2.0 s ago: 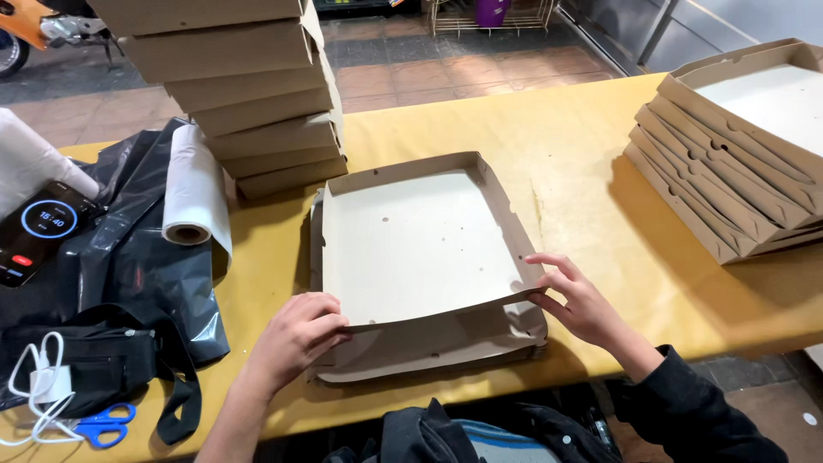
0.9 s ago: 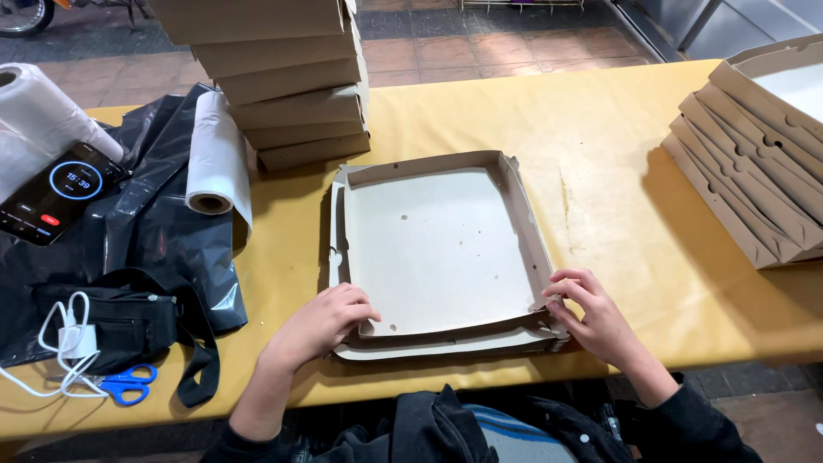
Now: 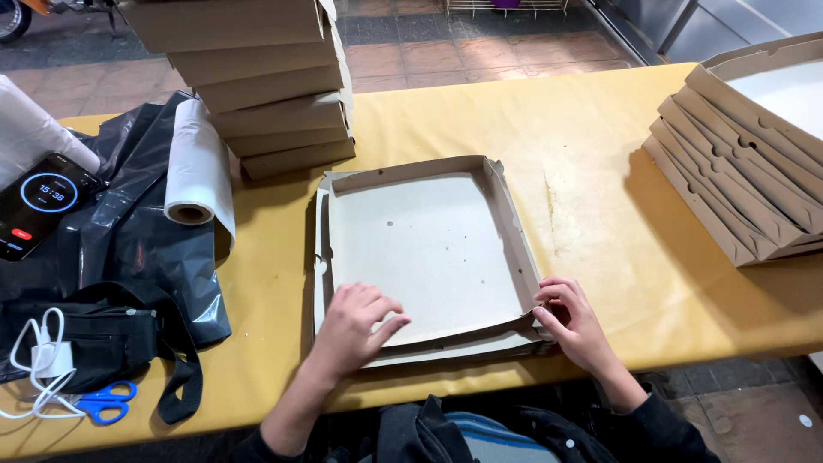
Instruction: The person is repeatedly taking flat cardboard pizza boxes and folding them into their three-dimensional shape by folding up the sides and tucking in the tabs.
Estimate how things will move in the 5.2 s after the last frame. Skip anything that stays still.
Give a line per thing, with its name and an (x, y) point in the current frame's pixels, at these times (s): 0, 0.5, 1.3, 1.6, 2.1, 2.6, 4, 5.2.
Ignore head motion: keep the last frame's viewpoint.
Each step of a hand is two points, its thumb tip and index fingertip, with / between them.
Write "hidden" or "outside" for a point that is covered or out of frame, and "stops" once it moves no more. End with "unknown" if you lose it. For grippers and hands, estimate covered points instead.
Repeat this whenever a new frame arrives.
left hand: (408, 322)/(400, 317) (518, 322)/(519, 307) (525, 307)/(533, 284) (524, 307)/(534, 282) (520, 309)/(509, 292) (474, 211)/(473, 192) (493, 172)/(492, 175) (424, 187)/(428, 169)
right hand: (535, 309)/(535, 299) (533, 307)/(538, 282) (530, 306)/(536, 283) (532, 306)/(540, 281) (550, 303)/(547, 279) (518, 264)/(516, 250) (498, 195)/(500, 179) (500, 197)/(500, 178)

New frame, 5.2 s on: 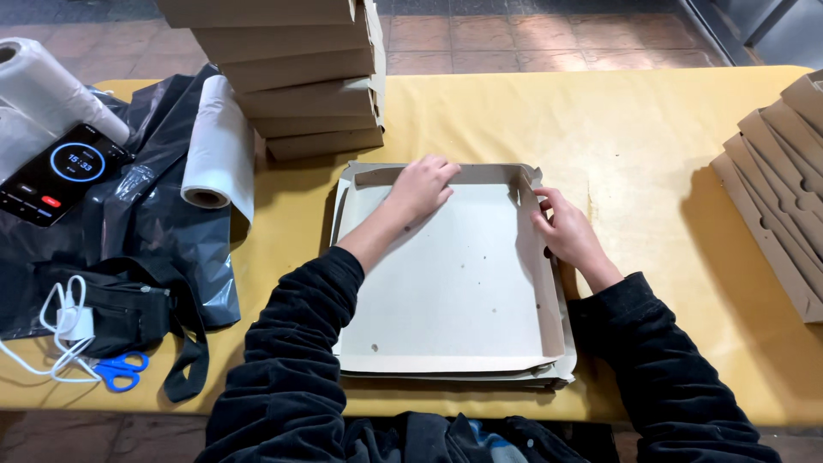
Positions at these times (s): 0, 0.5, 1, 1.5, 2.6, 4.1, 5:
left hand: (451, 191)/(458, 172) (351, 183)/(351, 177) (360, 184)/(360, 177) (366, 171)/(364, 174) (366, 171)/(368, 171) (410, 206)/(420, 175) (673, 428)/(712, 448)
right hand: (532, 215)/(535, 193) (525, 216)/(529, 194) (527, 217)/(531, 195) (527, 216)/(531, 195) (526, 216)/(530, 195) (526, 221)/(518, 198) (569, 145)/(567, 141)

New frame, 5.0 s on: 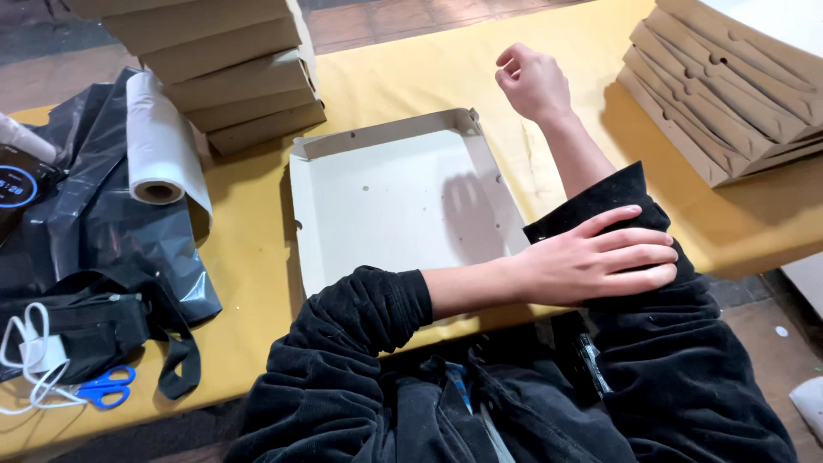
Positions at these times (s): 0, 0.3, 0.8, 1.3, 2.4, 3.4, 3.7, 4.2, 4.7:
brown cardboard pizza box tray with white inside: (772, 18) (772, 18) (772, 18) outside outside (395, 222) (396, 224) (390, 227) (389, 230)
left hand: (637, 269)/(669, 274) (650, 290)/(702, 296) (612, 335)/(687, 319) (534, 306)/(573, 290) (523, 303)/(553, 285) (500, 353)/(510, 343) (503, 299)/(499, 284) (504, 271)/(494, 273) (502, 271)/(489, 279)
right hand: (503, 72)/(499, 69) (577, 24)/(572, 16) (772, 8)/(766, 4) outside outside (507, 263)/(506, 262) (505, 274)/(508, 267) (514, 270)/(507, 254) (517, 266)/(512, 247)

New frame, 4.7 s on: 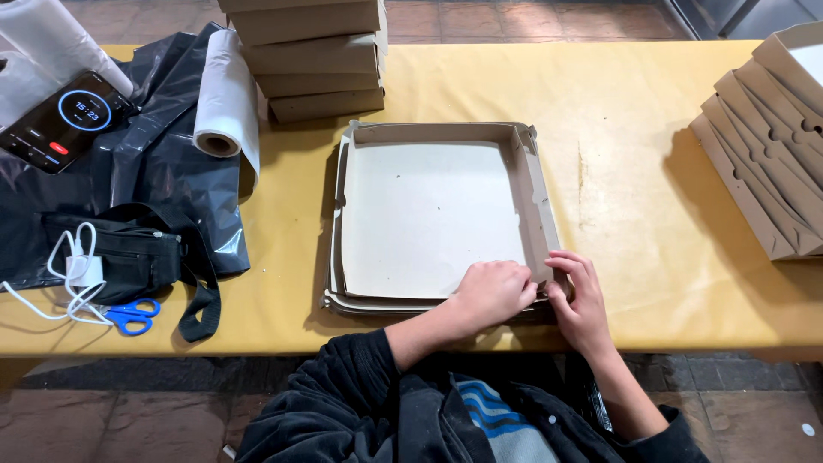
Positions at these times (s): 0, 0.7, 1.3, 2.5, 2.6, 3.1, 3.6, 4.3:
left hand: (532, 284)/(517, 290) (414, 295)/(408, 289) (338, 278)/(351, 283) (363, 222)/(361, 210) (357, 203)/(359, 180) (371, 154)/(373, 141) (377, 142)/(377, 132) (381, 129)/(380, 133)
right hand: (548, 282)/(547, 263) (458, 285)/(443, 281) (381, 313)/(370, 304) (383, 296)/(376, 287) (389, 263)/(386, 253) (419, 213)/(410, 202) stops

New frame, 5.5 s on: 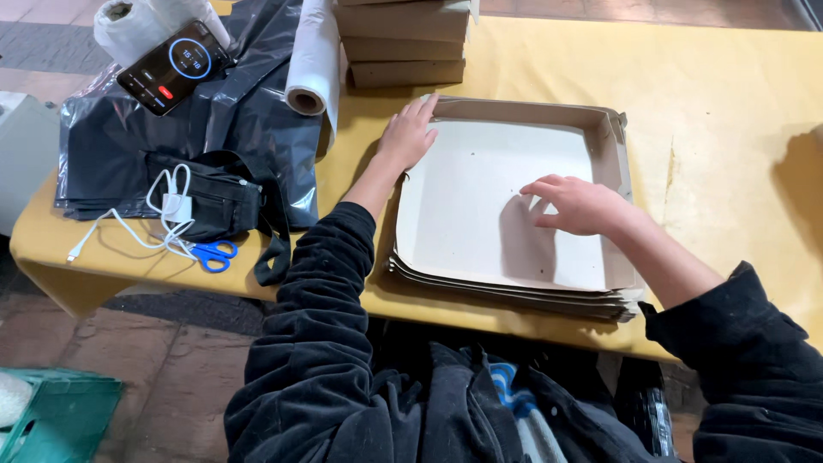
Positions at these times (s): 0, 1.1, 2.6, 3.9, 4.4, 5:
brown cardboard pizza box tray with white inside: (509, 199) (526, 200) (526, 199) (529, 184) stops
left hand: (437, 131)/(436, 96) (608, 134)/(613, 132) (602, 151)/(603, 118) (787, 199)/(792, 169) (747, 192)/(755, 168) (716, 207)/(736, 182)
right hand: (536, 222)/(529, 196) (619, 157)/(625, 147) (623, 163)/(629, 143) outside outside outside

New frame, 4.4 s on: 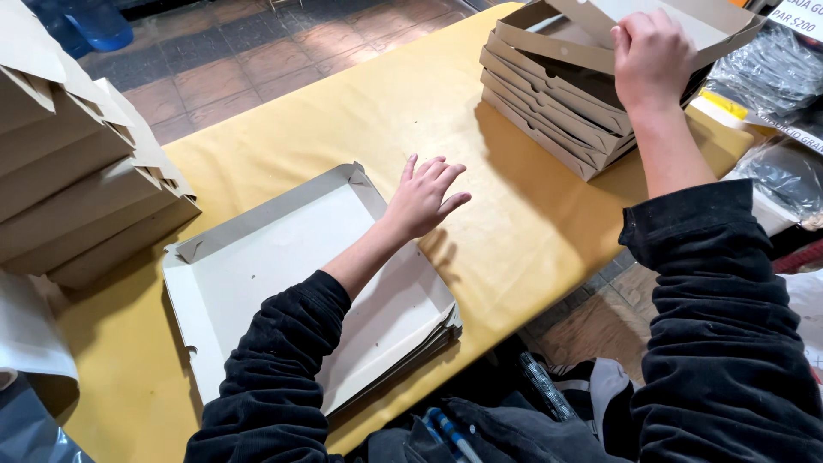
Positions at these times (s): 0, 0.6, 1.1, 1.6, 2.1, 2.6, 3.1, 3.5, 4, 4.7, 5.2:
brown cardboard pizza box tray with white inside: (656, 18) (623, 10) (602, 44) (316, 183) (214, 367) (244, 362) (258, 345) (257, 349) (248, 369) (200, 396) (183, 392)
left hand: (469, 196)/(463, 171) (462, 212)/(462, 185) (431, 216)/(431, 185) (344, 265)/(343, 263) (355, 375)/(364, 361) (420, 326)/(409, 311) (425, 311)/(423, 314) (424, 315)/(419, 321) (291, 376)/(295, 375) (246, 416)/(249, 416) (232, 400)/(232, 391)
right hand: (617, 26)/(623, 31) (620, 42)/(607, 43) (553, 45)/(572, 52) (422, 182)/(432, 182) (384, 317)/(388, 316) (414, 301)/(408, 294) (431, 302)/(420, 291) (432, 295)/(418, 288) (416, 290)/(401, 287) (309, 418)/(286, 423) (333, 404)/(316, 415)

